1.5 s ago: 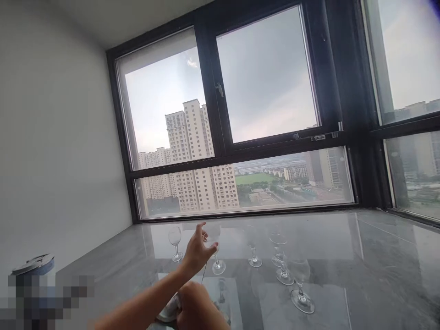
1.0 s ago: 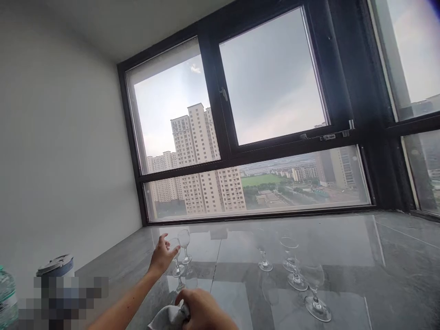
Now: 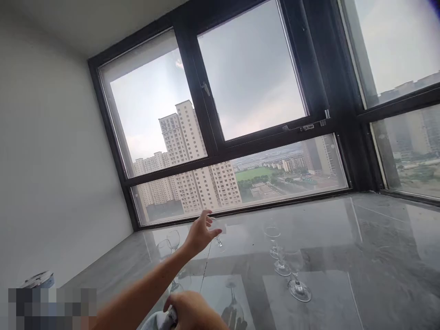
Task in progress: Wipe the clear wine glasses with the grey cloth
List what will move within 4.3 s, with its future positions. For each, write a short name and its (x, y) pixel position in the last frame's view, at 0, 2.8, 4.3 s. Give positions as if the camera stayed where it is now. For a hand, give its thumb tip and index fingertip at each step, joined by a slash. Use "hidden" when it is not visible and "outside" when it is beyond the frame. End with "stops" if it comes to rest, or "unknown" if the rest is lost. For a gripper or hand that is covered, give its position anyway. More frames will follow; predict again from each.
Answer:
clear wine glass: (219, 232) (150, 271) (150, 271)
clear wine glass: (280, 256) (199, 240) hidden
clear wine glass: (296, 273) (296, 273) (203, 250)
left hand: (220, 230)/(212, 214) (202, 229)/(196, 219) (208, 238)/(203, 221)

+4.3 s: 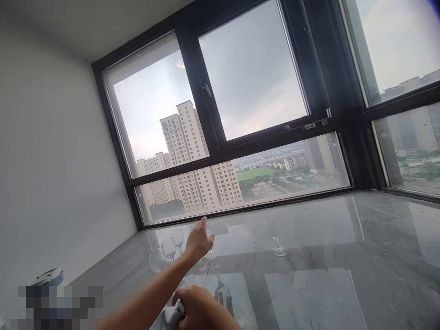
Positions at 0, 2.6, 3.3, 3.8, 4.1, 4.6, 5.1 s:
grey cloth: (170, 316) (221, 252) (228, 244) (225, 249) (224, 253) (223, 250) (231, 247)
clear wine glass: (277, 240) (194, 253) (219, 244) (228, 246) (216, 250) (215, 242) (227, 247)
clear wine glass: (208, 247) hidden (184, 254) stops
left hand: (212, 236)/(207, 219) (200, 258)/(196, 252) (221, 249)/(216, 242) (225, 258)/(223, 241) (215, 244)/(215, 243) (217, 244)/(218, 239) (224, 247)/(232, 245)
right hand: (183, 329)/(173, 307) (234, 256)/(235, 241) (227, 245)/(232, 231) unknown

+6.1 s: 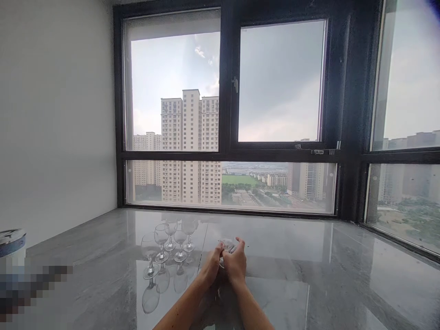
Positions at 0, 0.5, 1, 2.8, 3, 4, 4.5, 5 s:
grey cloth: (229, 247) (249, 244) (254, 244) (265, 245) (274, 237) (223, 241) stops
clear wine glass: (225, 247) (248, 248) (251, 247) (255, 248) (250, 249) stops
clear wine glass: (180, 243) (180, 243) (180, 243) (180, 240) (184, 236) (215, 245) (215, 246) (212, 247)
left hand: (224, 241)/(235, 251) (199, 236)/(202, 237) (188, 236)/(180, 236) (187, 241)/(178, 235) (193, 239)/(186, 232) (221, 248)/(216, 240) (220, 251)/(219, 243) (217, 253)/(217, 250)
right hand: (226, 247)/(237, 238) (248, 247)/(259, 239) (253, 247)/(263, 239) (262, 249)/(274, 241) (270, 243)/(285, 234) (227, 244)/(233, 234) (224, 247)/(230, 235) (220, 246)/(222, 228)

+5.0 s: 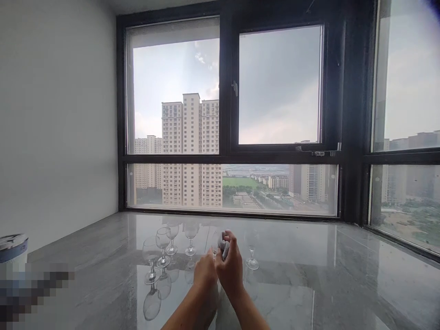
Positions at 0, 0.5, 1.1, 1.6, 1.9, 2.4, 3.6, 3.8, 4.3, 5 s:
grey cloth: (223, 246) (217, 243) (215, 246) (214, 251) (220, 247) (231, 238) (229, 248) (226, 253) (214, 254) (225, 246)
clear wine glass: (214, 252) (205, 244) (204, 233) (195, 235) (213, 247) (215, 248) (216, 249) (216, 249) (212, 253) (195, 238)
left hand: (219, 258)/(219, 255) (205, 256)/(213, 256) (211, 240)/(214, 250) (208, 234)/(212, 242) (216, 249)/(220, 251) (208, 256)/(214, 256) (205, 255)/(211, 255) (206, 252)/(210, 254) (206, 257)/(209, 256) (200, 242)/(204, 246)
right hand: (222, 250)/(224, 233) (229, 251)/(227, 234) (223, 255)/(227, 237) (218, 254)/(222, 236) (221, 249)/(226, 232) (234, 241)/(241, 230) (232, 246)/(233, 233) (230, 241)/(229, 236) (213, 260)/(214, 236) (224, 239)/(231, 231)

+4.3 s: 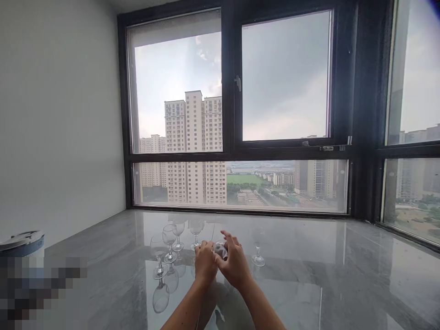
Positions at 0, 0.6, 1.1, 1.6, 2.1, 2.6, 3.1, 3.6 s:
grey cloth: (220, 250) (231, 243) (226, 280) (226, 280) (238, 283) (229, 275) (219, 266) (219, 268)
clear wine glass: (218, 249) (200, 235) (205, 233) (234, 238) (264, 252) (265, 255) (263, 267) (263, 267)
left hand: (212, 254)/(215, 252) (205, 239)/(210, 242) (213, 238)/(215, 240) (233, 258)/(226, 236) (234, 269)/(234, 260) (212, 240)/(217, 239) (171, 230)/(157, 226) (172, 244)/(154, 241)
right hand: (219, 256)/(220, 233) (230, 236)/(236, 228) (218, 246)/(230, 229) (227, 240)/(243, 224) (255, 244)/(275, 235) (257, 244)/(278, 239) (226, 270)/(224, 249) (226, 279)/(224, 255)

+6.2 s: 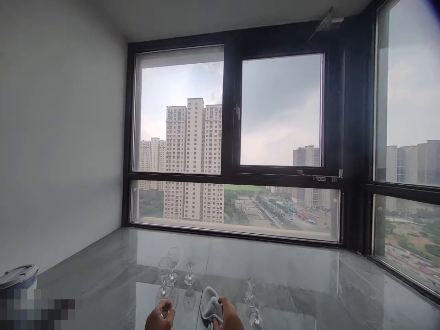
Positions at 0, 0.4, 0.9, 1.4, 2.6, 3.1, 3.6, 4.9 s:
grey cloth: hidden (211, 308) (211, 309) (210, 307) (210, 294) (216, 282) (207, 288) (215, 283)
clear wine glass: hidden (167, 301) (167, 300) (167, 299) (168, 305) (203, 282) (197, 279) (196, 286)

